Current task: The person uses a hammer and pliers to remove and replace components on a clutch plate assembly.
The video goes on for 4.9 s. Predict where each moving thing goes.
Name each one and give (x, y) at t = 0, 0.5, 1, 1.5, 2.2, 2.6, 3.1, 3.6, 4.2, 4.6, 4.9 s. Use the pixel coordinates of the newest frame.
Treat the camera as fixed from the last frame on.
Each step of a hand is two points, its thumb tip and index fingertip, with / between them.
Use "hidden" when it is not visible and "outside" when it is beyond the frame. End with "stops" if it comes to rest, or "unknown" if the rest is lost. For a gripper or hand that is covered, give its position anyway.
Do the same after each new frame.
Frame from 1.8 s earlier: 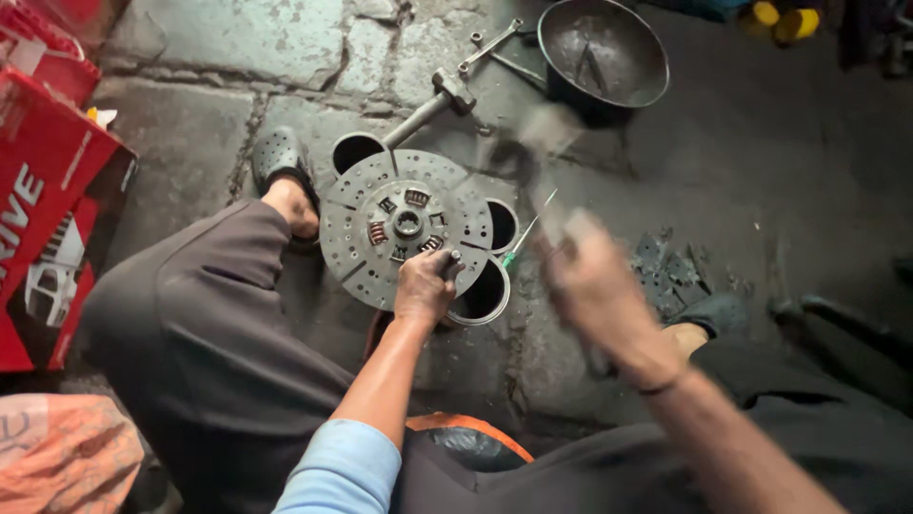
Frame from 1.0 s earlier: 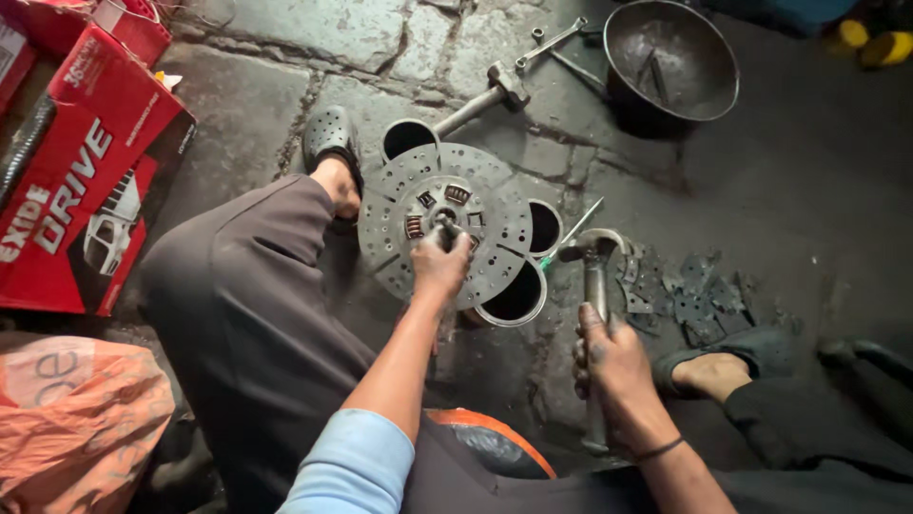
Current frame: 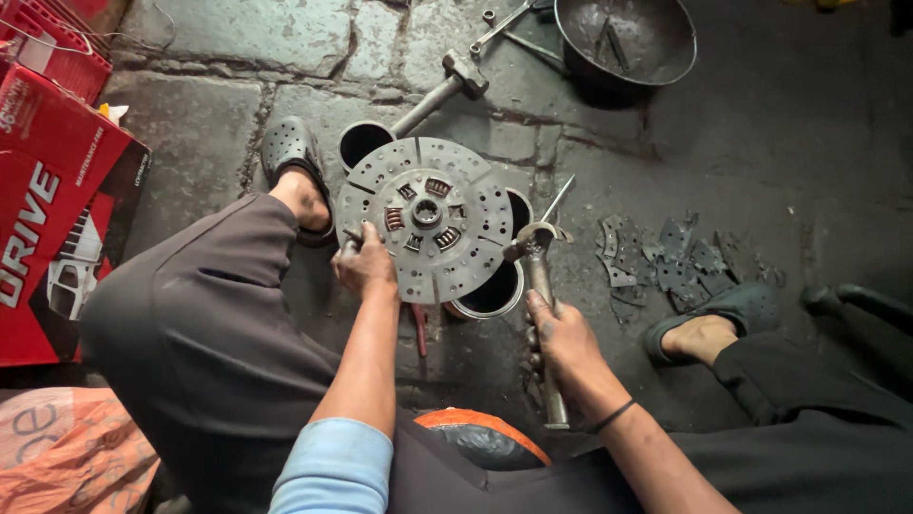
steel claw hammer: (542, 293) (540, 291) (542, 291) (506, 282) (505, 281) (843, 137) (594, 275) (548, 289) (563, 331) (535, 293) (531, 296)
small steel punch: (351, 243) (431, 236) (451, 243) (460, 250) (459, 251) (467, 252) (427, 244) (420, 242) hidden hidden hidden
left hand: (365, 223)/(362, 240) (446, 233)/(439, 233) (468, 248)/(460, 244) (467, 270)/(468, 245) (464, 276)/(469, 251) (469, 267)/(468, 256) (449, 245)/(445, 242) (435, 244)/(429, 249) (390, 291)/(368, 304) (411, 322)/(396, 328) (421, 323)/(399, 330)
right hand: (531, 292)/(530, 323) (530, 292)/(529, 323) (531, 293)/(531, 325) (497, 296)/(522, 306) (497, 298)/(523, 308) (626, 236)/(619, 252) (582, 284)/(587, 311) (543, 291)/(544, 326) (550, 342)/(561, 342) (526, 318)/(542, 315) (519, 325)/(527, 325)

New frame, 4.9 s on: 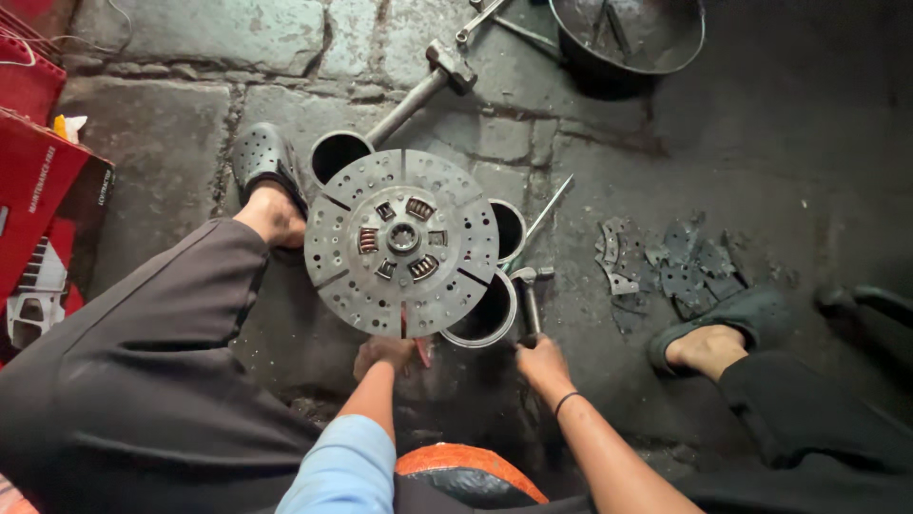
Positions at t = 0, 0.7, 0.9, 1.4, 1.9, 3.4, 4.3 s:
round metal clutch plate: (402, 241) (402, 241) (402, 241) (402, 241) (402, 241) (402, 241) (420, 231)
steel claw hammer: (531, 311) (589, 406) stops
red-handled pliers: (419, 344) (509, 390) (537, 397) (591, 333) (494, 385) (508, 311) (391, 283)
small steel punch: hidden hidden hidden (452, 302) (457, 283) (495, 235) (415, 235)
left hand: (414, 339)/(392, 345) (517, 393)/(505, 417) (550, 433)/(540, 449) (492, 311)/(494, 317) (445, 281)/(438, 270) (492, 367)/(468, 309) (377, 347)/(359, 308)
right hand: (518, 341)/(526, 338) (495, 349)/(505, 410) (514, 393)/(531, 425) (579, 359)/(571, 363) (494, 415)/(477, 404) (490, 312)/(490, 317) (495, 275)/(493, 285)

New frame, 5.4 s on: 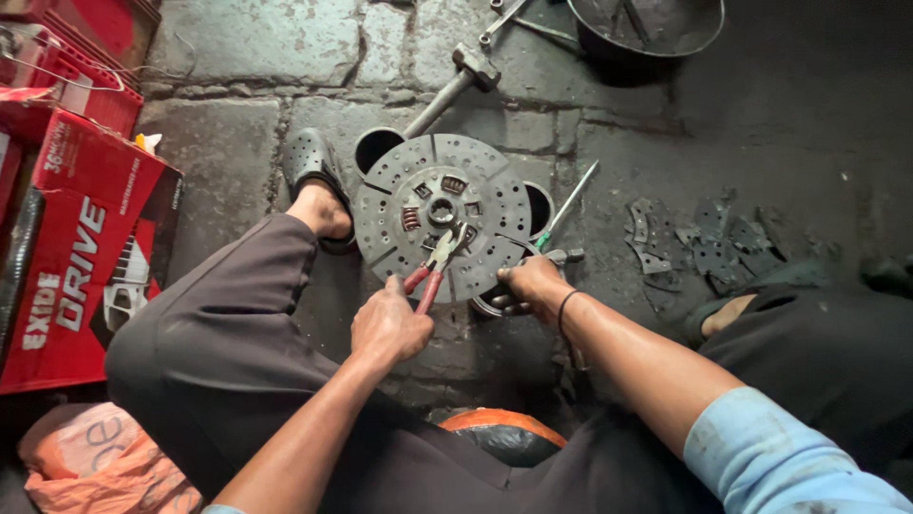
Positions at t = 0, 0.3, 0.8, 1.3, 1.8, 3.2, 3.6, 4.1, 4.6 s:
steel claw hammer: (571, 336) (571, 336) (571, 336) (571, 336) (571, 336) (549, 253) (515, 264) (515, 262) (784, 130)
small steel punch: (461, 231) (463, 229) (466, 232) (473, 236) stops
left hand: (418, 317)/(401, 289) (420, 320)/(401, 288) (420, 322)/(404, 293) (425, 322)/(407, 291) (427, 333)/(406, 290) (421, 334)/(404, 284) stops
right hand: (499, 271)/(496, 277) (497, 269)/(494, 274) (497, 266)/(496, 270) (497, 268)/(499, 271) (492, 266)/(504, 269) (561, 279)/(567, 297) (526, 296)/(552, 311) (529, 293)/(555, 306) (642, 194)/(656, 191)

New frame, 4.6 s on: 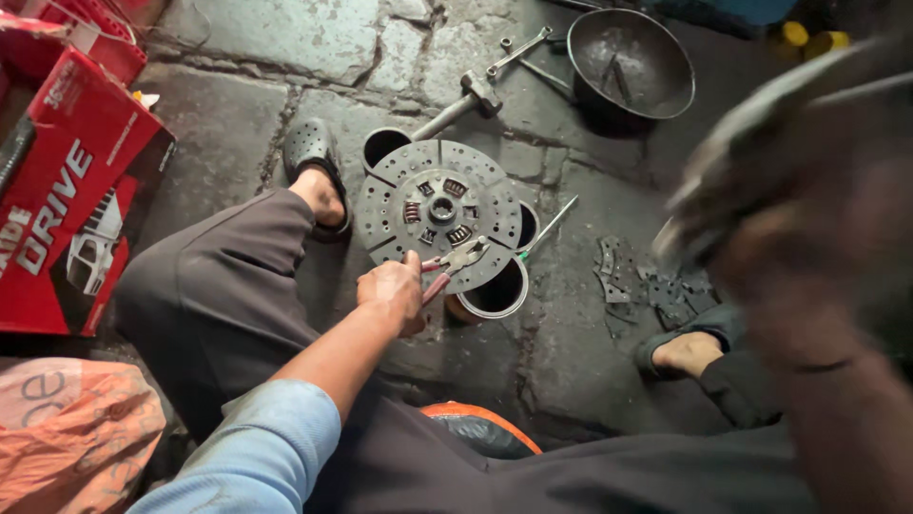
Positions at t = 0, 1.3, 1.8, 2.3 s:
steel claw hammer: (763, 157) (522, 286) (515, 272) (516, 278)
right hand: (644, 205)/(652, 207) (520, 297)/(525, 326) (516, 295)/(529, 319) (519, 299)/(538, 318)

